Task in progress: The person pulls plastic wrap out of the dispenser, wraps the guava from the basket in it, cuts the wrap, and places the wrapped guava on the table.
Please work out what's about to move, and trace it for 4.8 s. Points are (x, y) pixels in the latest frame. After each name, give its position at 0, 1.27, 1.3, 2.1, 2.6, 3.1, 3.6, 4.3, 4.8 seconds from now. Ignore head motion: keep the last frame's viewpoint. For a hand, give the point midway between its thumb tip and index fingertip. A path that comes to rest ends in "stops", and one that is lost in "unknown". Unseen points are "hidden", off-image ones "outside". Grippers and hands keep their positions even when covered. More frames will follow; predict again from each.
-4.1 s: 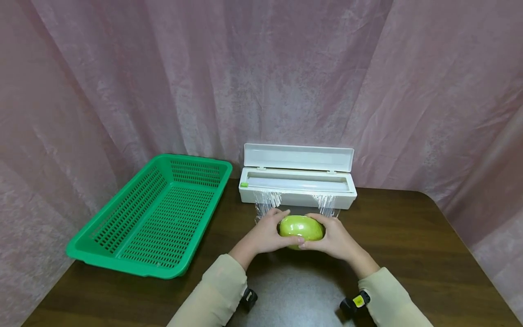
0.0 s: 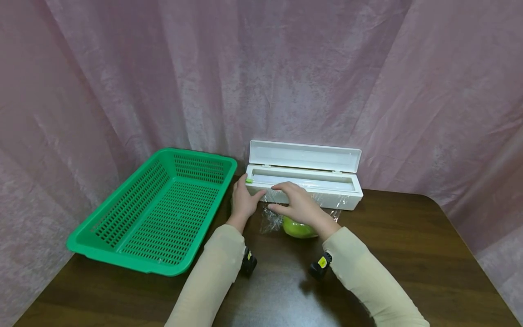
right hand: (267, 196) (249, 182) (249, 182) (255, 183) stops

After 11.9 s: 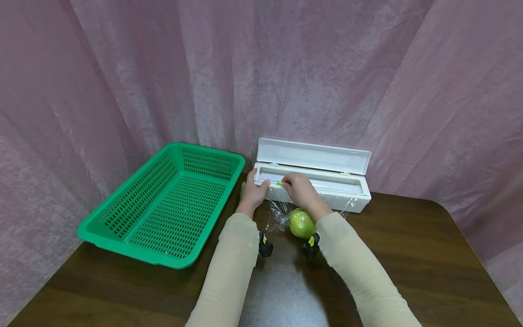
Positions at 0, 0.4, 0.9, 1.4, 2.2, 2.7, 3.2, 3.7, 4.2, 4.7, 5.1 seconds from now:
small green slide cutter: (279, 183) (281, 183) (281, 183) (282, 183) (283, 183) (285, 183) (286, 183) (287, 184) (289, 184) stops
right hand: (279, 184) (280, 184) (280, 184) (281, 184) (283, 185) (284, 185) (285, 185) (286, 185) stops

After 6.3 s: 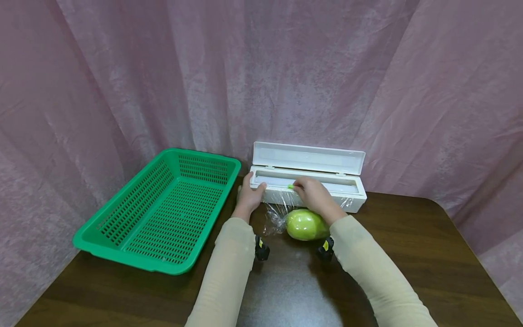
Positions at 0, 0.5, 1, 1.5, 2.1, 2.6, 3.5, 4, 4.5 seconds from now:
small green slide cutter: (291, 186) (294, 187) (296, 187) (296, 187) (298, 188) (299, 188) stops
right hand: (290, 188) (293, 188) (295, 188) (296, 188) (297, 189) (298, 189) (300, 189) stops

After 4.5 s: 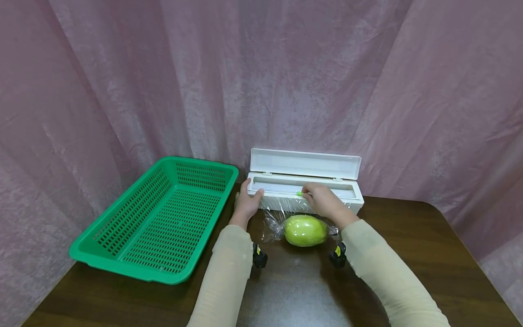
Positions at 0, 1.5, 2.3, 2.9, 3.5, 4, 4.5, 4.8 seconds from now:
small green slide cutter: (300, 193) (302, 193) (305, 194) (307, 193) (307, 194) (308, 194) stops

